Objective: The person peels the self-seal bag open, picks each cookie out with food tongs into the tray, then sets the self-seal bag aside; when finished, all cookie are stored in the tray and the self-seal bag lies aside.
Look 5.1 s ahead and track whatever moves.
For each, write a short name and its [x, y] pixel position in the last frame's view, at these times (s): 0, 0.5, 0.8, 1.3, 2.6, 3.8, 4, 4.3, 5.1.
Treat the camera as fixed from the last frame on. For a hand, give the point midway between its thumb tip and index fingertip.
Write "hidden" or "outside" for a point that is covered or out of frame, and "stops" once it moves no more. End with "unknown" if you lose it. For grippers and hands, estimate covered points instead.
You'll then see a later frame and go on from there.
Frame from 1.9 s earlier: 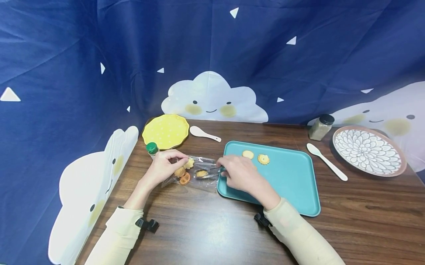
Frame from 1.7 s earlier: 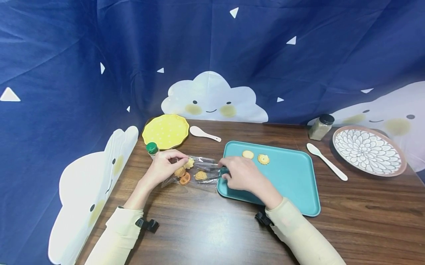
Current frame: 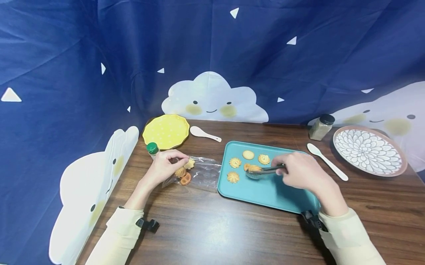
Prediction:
metal food tongs: [265, 172] [268, 179] [270, 177] [281, 174] [211, 167] [202, 166] [205, 165] [215, 164] [269, 162]
golden swirl cookie: [253, 170] [254, 181] stops
star-shaped butter cookie: [190, 164] [190, 164] [190, 164] [190, 164] [190, 164] [190, 167] [192, 167] [202, 166] [256, 162]
right hand: [281, 170] [283, 176] [286, 175] [297, 171] [222, 167] [213, 167] [216, 166] [227, 163] [285, 162]

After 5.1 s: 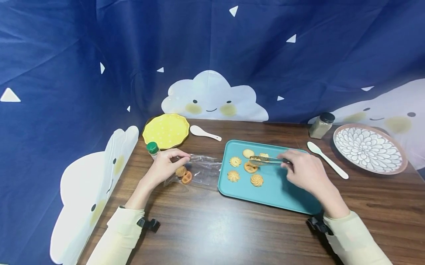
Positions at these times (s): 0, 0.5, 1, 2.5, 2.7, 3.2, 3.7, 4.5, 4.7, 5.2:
metal food tongs: [269, 160] [280, 161] [285, 167] [228, 170] [214, 172] [201, 172] [198, 171] [204, 168] [211, 167] [253, 163]
star-shaped butter cookie: [256, 160] [266, 162] [268, 168] hidden [267, 167] stops
ridged shell-shaped cookie: [181, 172] [181, 172] [181, 172] [181, 172] [181, 172] [181, 172] [181, 171] [189, 167] [196, 168] [234, 164]
right hand: [285, 161] [295, 161] [298, 165] [242, 168] [230, 169] [213, 172] [211, 173] [217, 167] [225, 166] [266, 162]

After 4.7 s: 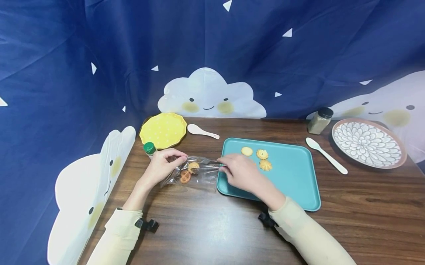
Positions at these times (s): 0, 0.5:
metal food tongs: [209, 166] [252, 162]
ridged shell-shaped cookie: [193, 168] [232, 163]
right hand: [223, 165] [265, 160]

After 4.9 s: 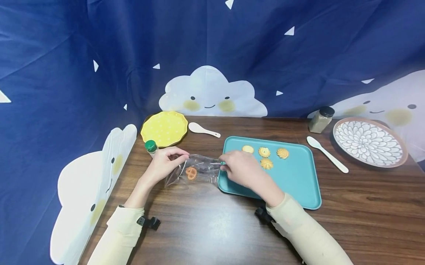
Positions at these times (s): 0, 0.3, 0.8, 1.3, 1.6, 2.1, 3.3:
metal food tongs: [211, 169] [207, 170] [201, 170] [202, 172] [207, 170] [260, 158] [302, 183]
brown pretzel-shaped cookie: [191, 173] [190, 172] [190, 169] [189, 171] [192, 169] [241, 157] [283, 176]
right hand: [224, 167] [217, 169] [214, 171] [215, 174] [219, 171] [274, 161] [326, 189]

